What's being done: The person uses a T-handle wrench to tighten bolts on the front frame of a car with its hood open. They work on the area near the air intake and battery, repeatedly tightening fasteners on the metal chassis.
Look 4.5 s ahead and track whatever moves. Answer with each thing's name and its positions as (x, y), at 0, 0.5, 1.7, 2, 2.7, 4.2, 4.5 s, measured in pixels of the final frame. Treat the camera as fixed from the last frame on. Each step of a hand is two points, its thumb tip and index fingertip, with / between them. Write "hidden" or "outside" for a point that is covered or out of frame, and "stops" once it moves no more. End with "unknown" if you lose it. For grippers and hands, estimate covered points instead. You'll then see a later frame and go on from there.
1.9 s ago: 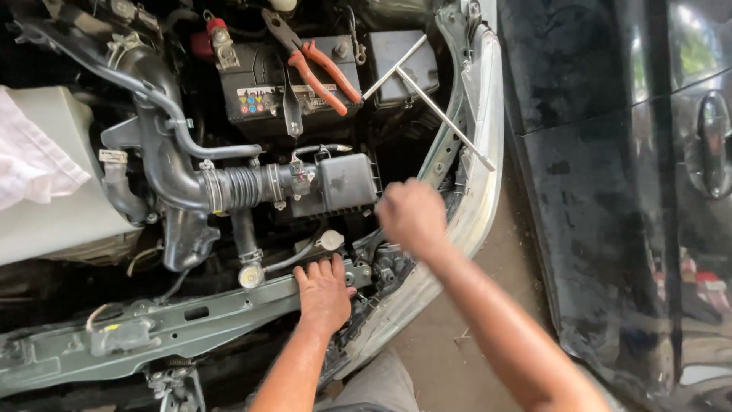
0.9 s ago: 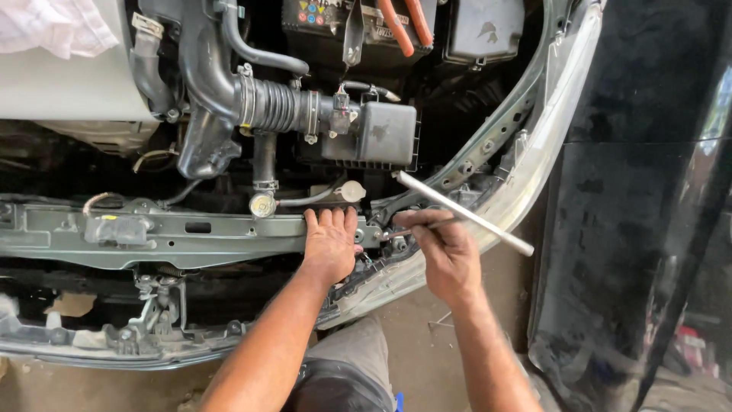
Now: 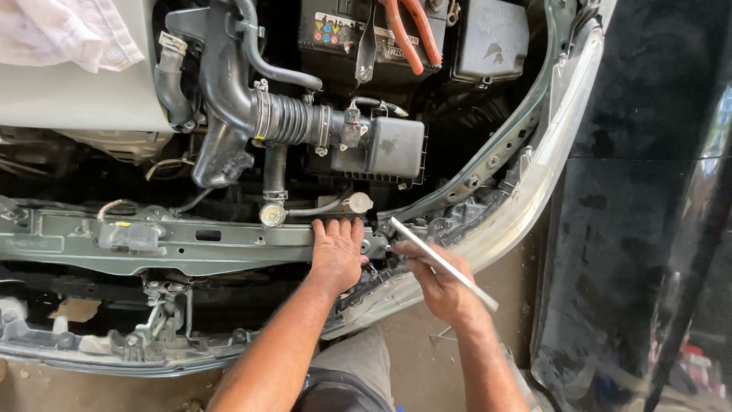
metal T-handle wrench: (437, 259) (427, 279) (405, 278) (421, 272) (385, 280) (428, 274) (421, 278)
left hand: (366, 259)/(355, 219) (368, 260)/(357, 220) (364, 260)/(354, 218) (364, 259)/(354, 218) (352, 252)/(357, 219) (366, 257)/(355, 217) (368, 260)/(355, 218)
right hand: (412, 262)/(402, 248) (428, 275)/(406, 283) (406, 304)/(388, 292) (431, 316)/(409, 297) (377, 283)/(366, 277) (452, 293)/(409, 278) (396, 310)/(403, 288)

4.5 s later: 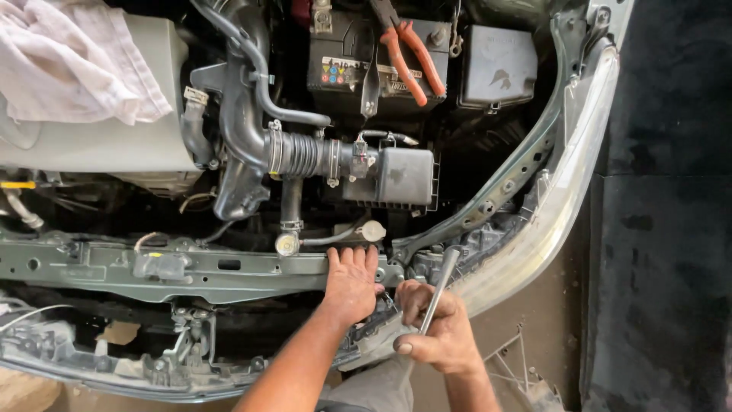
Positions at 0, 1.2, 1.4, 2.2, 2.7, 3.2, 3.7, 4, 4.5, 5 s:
metal T-handle wrench: (428, 314) (423, 319) (435, 314) (441, 310) (451, 322) (432, 314) (437, 291) (465, 309) (454, 318) (452, 320)
left hand: (383, 287)/(370, 244) (379, 285)/(368, 243) (379, 285)/(367, 244) (383, 285)/(372, 243) (390, 282)/(376, 241) (389, 281)/(375, 240) (388, 281)/(374, 240) (388, 283)/(380, 244) (394, 253)/(386, 247) (393, 251)/(387, 245)
right hand: (401, 348)/(411, 323) (400, 349)/(399, 328) (412, 310)/(407, 295) (432, 317)/(429, 276) (429, 342)/(439, 308) (404, 331)/(429, 298) (421, 302)/(418, 297) (468, 280)/(442, 287) (470, 300)/(434, 300) (450, 313)/(425, 295)

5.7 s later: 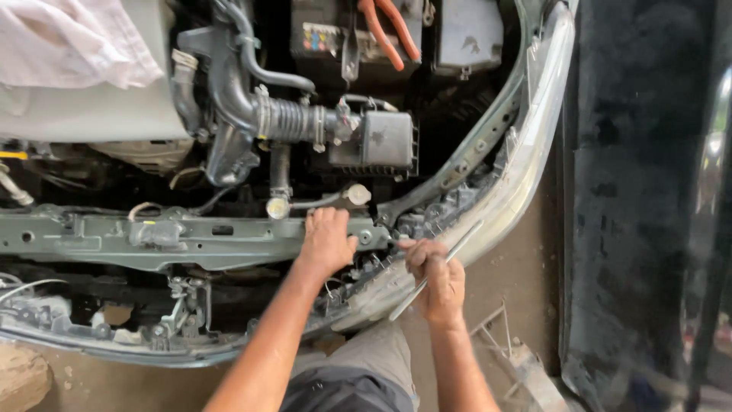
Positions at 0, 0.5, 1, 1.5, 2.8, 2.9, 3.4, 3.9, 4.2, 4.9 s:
metal T-handle wrench: (432, 268) (402, 278) (420, 244) (397, 260) (418, 257) (416, 251) (408, 238) (423, 254) (427, 240) (409, 248)
left hand: (357, 243)/(346, 221) (415, 285)/(410, 253) (418, 236)/(412, 244) (420, 255)/(415, 241) (421, 262)/(419, 256) (422, 265)/(418, 255) (410, 240)/(418, 246) (427, 256)/(425, 243) (419, 250)/(422, 249) (418, 235)/(418, 229)
right hand: (440, 260)/(418, 264) (389, 264)/(426, 215) (408, 305)/(421, 261) (364, 279)/(371, 259) (386, 205)/(401, 215) (410, 189)/(411, 207) (420, 276)/(429, 287) (376, 221)/(385, 215) (435, 193)/(433, 206) (399, 306)/(387, 272)

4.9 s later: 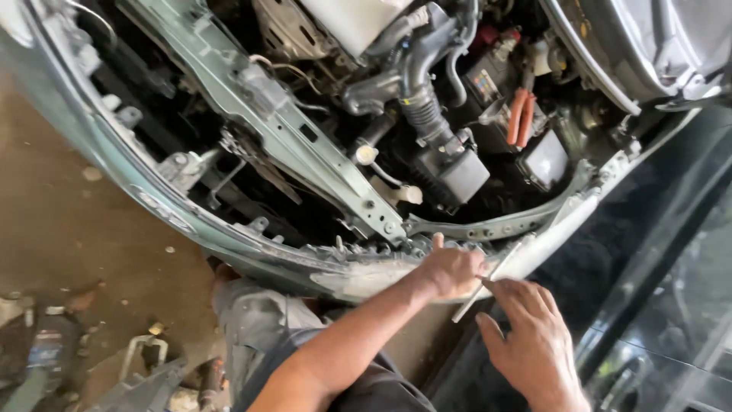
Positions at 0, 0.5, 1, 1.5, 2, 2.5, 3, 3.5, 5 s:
metal T-handle wrench: (486, 282) (492, 285) (492, 292) (498, 277) (497, 292) (496, 271) (491, 298) (495, 281) (485, 303)
left hand: (480, 276)/(476, 271) (481, 281)/(476, 280) (481, 281)/(476, 280) (475, 278)/(474, 279) (480, 276)/(471, 272) (477, 273)/(473, 270) (477, 293)/(482, 284) (481, 294)/(494, 283) (470, 280)/(463, 276)
right hand: (475, 319)/(486, 288) (475, 287)/(493, 283) (495, 313)/(496, 271) (489, 281)/(494, 295) (502, 322)/(489, 277) (489, 276)/(496, 293) (496, 305)/(505, 272) (492, 298)/(504, 303) (485, 328)/(474, 288)

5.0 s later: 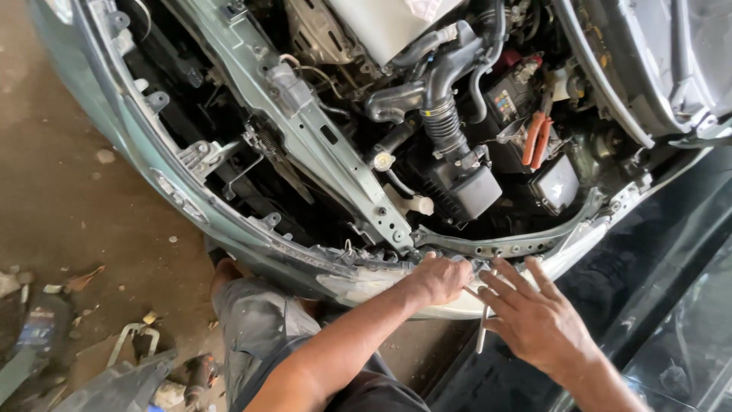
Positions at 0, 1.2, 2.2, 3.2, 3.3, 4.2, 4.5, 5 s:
metal T-handle wrench: (483, 303) (487, 287) (479, 286) (468, 298) (459, 304) (487, 299) (486, 298) (473, 294)
left hand: (468, 283)/(461, 279) (329, 211)/(336, 210) (328, 210)/(350, 219) (420, 252)/(416, 247) (418, 251)/(411, 247) (424, 247)/(422, 241) (425, 245)/(420, 239) (424, 244)/(425, 234)
right hand: (483, 324)/(473, 285) (485, 292)/(482, 292) (482, 295)/(466, 295) (474, 322)/(456, 323) (462, 325)/(455, 326) (495, 321)/(477, 317) (492, 320)/(475, 317) (464, 324)/(458, 315)

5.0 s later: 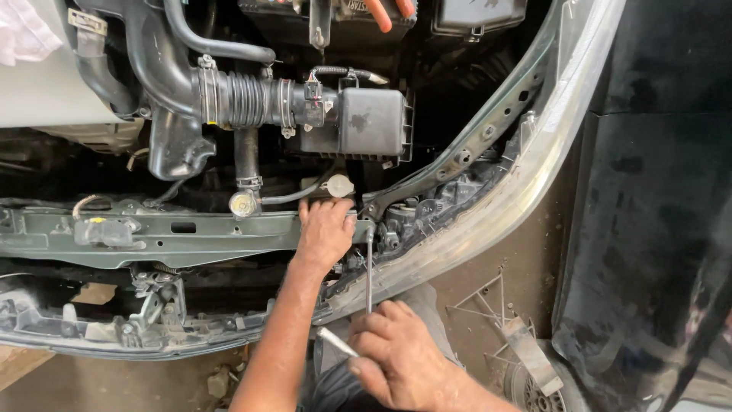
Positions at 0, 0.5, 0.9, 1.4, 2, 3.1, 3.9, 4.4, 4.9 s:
metal T-handle wrench: (368, 304) (437, 293) (415, 305) (395, 308) (406, 306) (405, 312) (429, 274) (435, 279) (416, 297)
left hand: (352, 217)/(348, 204) (404, 290)/(391, 251) (388, 291)/(392, 281) (342, 254)/(327, 230) (290, 261)/(304, 261) (325, 264)/(333, 246) (295, 249)/(311, 239) (269, 246)/(284, 238) (263, 244)/(275, 238)
right hand: (357, 367)/(355, 349) (454, 284)/(420, 286) (415, 313)/(433, 267) (415, 339)/(389, 297) (421, 346)/(392, 305) (420, 347)/(398, 294) (418, 279)/(409, 259) (436, 263)/(445, 240) (433, 319)/(418, 274)

